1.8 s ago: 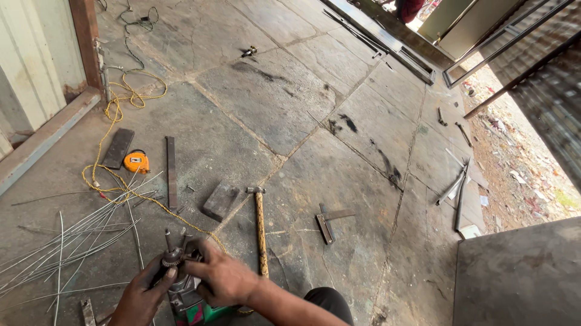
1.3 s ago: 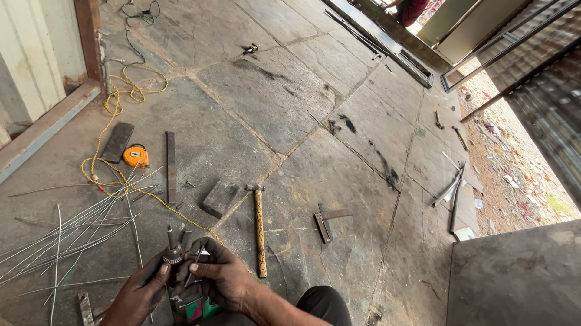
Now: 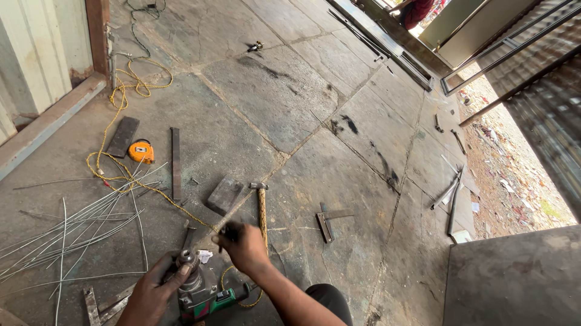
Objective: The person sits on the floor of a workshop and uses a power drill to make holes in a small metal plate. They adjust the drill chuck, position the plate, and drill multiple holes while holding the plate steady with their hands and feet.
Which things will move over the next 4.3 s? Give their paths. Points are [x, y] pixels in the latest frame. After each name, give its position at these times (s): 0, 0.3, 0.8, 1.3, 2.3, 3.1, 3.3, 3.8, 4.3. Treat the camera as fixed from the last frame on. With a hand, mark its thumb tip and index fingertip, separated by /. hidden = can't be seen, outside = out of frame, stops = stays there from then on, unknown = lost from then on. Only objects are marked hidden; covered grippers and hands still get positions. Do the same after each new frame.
green power drill: [198, 294] [196, 286] [192, 276] [198, 288] stops
metal chuck key: [221, 239] [219, 276] hidden hidden hidden hidden [184, 224] [178, 226] [176, 227]
steel drill bit: [186, 254] [186, 242] [183, 239] [185, 229] [184, 244] [185, 236] [185, 234] [181, 237] [180, 239]
left hand: [188, 264]/[189, 256] [187, 249]/[189, 249] [166, 249]/[202, 263] [179, 259]/[190, 249] [196, 260]/[178, 239] [191, 262]/[190, 246] [173, 255]/[182, 245] [175, 258]/[181, 246] [192, 268]/[185, 247]
right hand: [212, 237]/[222, 236] [214, 272]/[224, 270] [180, 290]/[178, 284] [210, 251]/[207, 249] [203, 250]/[194, 239] [188, 240]/[182, 229] [187, 240]/[181, 225] [186, 243]/[177, 226] [184, 242]/[175, 228]

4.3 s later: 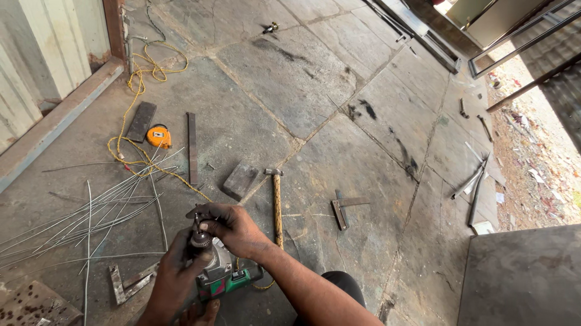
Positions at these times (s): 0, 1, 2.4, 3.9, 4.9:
metal chuck key: [193, 213] hidden hidden [214, 228] hidden
steel drill bit: [197, 225] [200, 220] [196, 224] [206, 203] [198, 202]
left hand: [209, 253]/[202, 232] [211, 253]/[199, 224] [199, 253]/[192, 230] [199, 229]/[208, 215] [188, 229]/[199, 216]
right hand: [201, 228]/[193, 214] [202, 223]/[195, 216] [198, 226]/[192, 221] [228, 242]/[206, 233] [206, 242]/[208, 235]

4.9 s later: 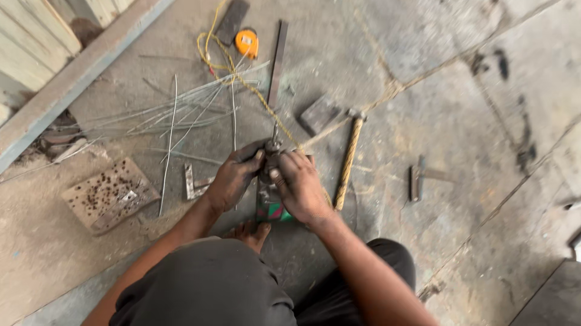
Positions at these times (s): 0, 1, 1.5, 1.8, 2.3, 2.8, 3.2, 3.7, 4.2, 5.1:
green power drill: [271, 197] [273, 197] [277, 201] [266, 213] [245, 172] [257, 167] [271, 193] [270, 196] [270, 197] [275, 196]
metal chuck key: hidden [283, 163] hidden hidden hidden hidden [294, 177] [276, 165] [269, 161] hidden
steel drill bit: [275, 132] [274, 136] [256, 144] [247, 148] [243, 148] [255, 143] [265, 139] stops
left hand: [259, 157]/[272, 146] [258, 152]/[272, 146] [269, 155]/[278, 155] [241, 156]/[255, 156] [245, 150]/[257, 158] [238, 142]/[262, 145] [249, 145]/[271, 150] [259, 150]/[261, 150] [258, 149]/[263, 150] [263, 153]/[271, 152]
right hand: [274, 176]/[277, 169] [297, 183]/[282, 168] [295, 196]/[287, 180] [278, 195]/[268, 178] [264, 185]/[264, 178] [269, 182]/[273, 172] [299, 182]/[297, 173] [287, 180]/[280, 172] [283, 180]/[271, 167] [280, 159]/[279, 152]

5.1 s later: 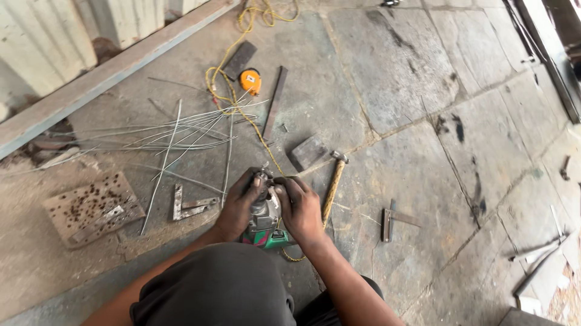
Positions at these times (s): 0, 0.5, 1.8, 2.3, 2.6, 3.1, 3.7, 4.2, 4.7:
green power drill: [265, 222] [263, 225] [268, 222] [272, 223] [270, 228] [268, 233] [263, 240] [264, 244] [264, 247]
metal chuck key: hidden hidden [277, 186] [290, 188] [280, 184] [283, 208] [286, 240] [286, 241] [292, 248]
steel drill bit: [263, 169] [267, 170] [269, 172] [272, 171] [272, 173] [273, 198] [277, 218] [280, 224] [280, 229]
left hand: [259, 180]/[266, 180] [262, 183]/[266, 181] [267, 179]/[271, 174] [271, 178]/[276, 177] [271, 182]/[273, 180] [272, 205]/[279, 195] [274, 227]/[281, 216] [275, 232]/[281, 223] [274, 241]/[279, 229]
right hand: [276, 188]/[275, 181] [281, 171]/[273, 192] [288, 191]/[283, 181] [287, 189]/[284, 176] [278, 200]/[276, 189] [289, 236]/[283, 212] [284, 241]/[286, 230] [284, 246]/[293, 238] [288, 245]/[293, 246]

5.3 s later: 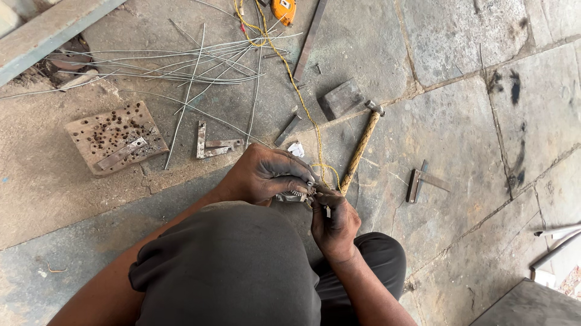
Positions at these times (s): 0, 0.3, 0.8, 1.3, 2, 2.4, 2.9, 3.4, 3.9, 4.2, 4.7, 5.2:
green power drill: [292, 196] [292, 197] [291, 197] [293, 188] [296, 184] [296, 185] [295, 183] [302, 178] [304, 176] [306, 177] [304, 173] [303, 167]
metal chuck key: [320, 200] [320, 200] [320, 199] [318, 188] [315, 197] [324, 171] [317, 176] [325, 160] [323, 150] [322, 152] [324, 147] [337, 146]
steel drill bit: [310, 183] [311, 183] [310, 184] [312, 172] [309, 169] [308, 165] [308, 161] [314, 136] [315, 137] [318, 127] [316, 127] [322, 112]
left hand: [304, 190]/[309, 178] [305, 192]/[309, 179] [304, 192]/[309, 180] [305, 180]/[312, 171] [303, 170]/[315, 159] [302, 169]/[313, 158] [303, 164]/[309, 155] [310, 143]/[315, 138] [315, 145]/[321, 139] [315, 137]/[320, 133] [313, 148]/[313, 130] [310, 125]/[316, 116]
right hand: [315, 196]/[322, 199] [314, 197]/[322, 200] [311, 199]/[320, 197] [319, 196]/[321, 188] [320, 195]/[330, 172] [323, 168]/[316, 185] [318, 172]/[320, 181] [323, 168]/[320, 170] [329, 146]/[317, 161] [327, 149]/[319, 148] [328, 149]/[323, 144] [339, 154]/[343, 147]

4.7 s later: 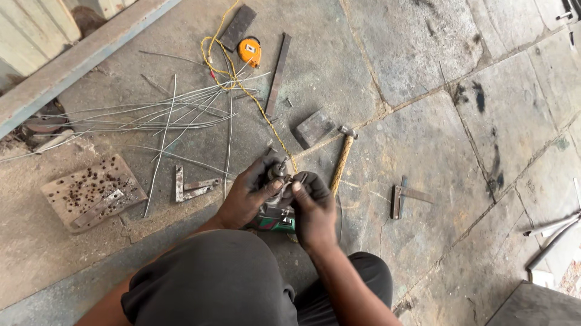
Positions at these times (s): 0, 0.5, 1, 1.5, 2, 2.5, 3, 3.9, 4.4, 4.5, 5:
green power drill: [276, 208] [276, 201] [275, 203] [272, 211] [272, 205] [277, 209] [280, 200] [290, 163] [283, 278] outside outside
metal chuck key: [292, 182] [305, 179] [296, 173] [291, 180] hidden hidden hidden hidden hidden hidden hidden
steel drill bit: [283, 163] [288, 147] [288, 153] [288, 159] [289, 157] [289, 163] [294, 134] [270, 102] [256, 165] [249, 188] [107, 271]
left hand: [282, 183]/[282, 166] [278, 161]/[284, 152] [271, 153]/[286, 161] [280, 151]/[288, 158] [285, 143]/[287, 167] [287, 149]/[288, 170] [292, 156]/[292, 153] [288, 135]/[279, 128] [283, 210]/[267, 204] [284, 237]/[268, 226] outside
right hand: [296, 183]/[291, 179] [308, 187]/[310, 180] [301, 186]/[296, 179] [297, 200]/[295, 196] [280, 192]/[284, 181] [293, 185]/[294, 184] [323, 187]/[324, 175] [349, 189]/[372, 195] [369, 222]/[383, 195] [358, 321]/[353, 257] outside

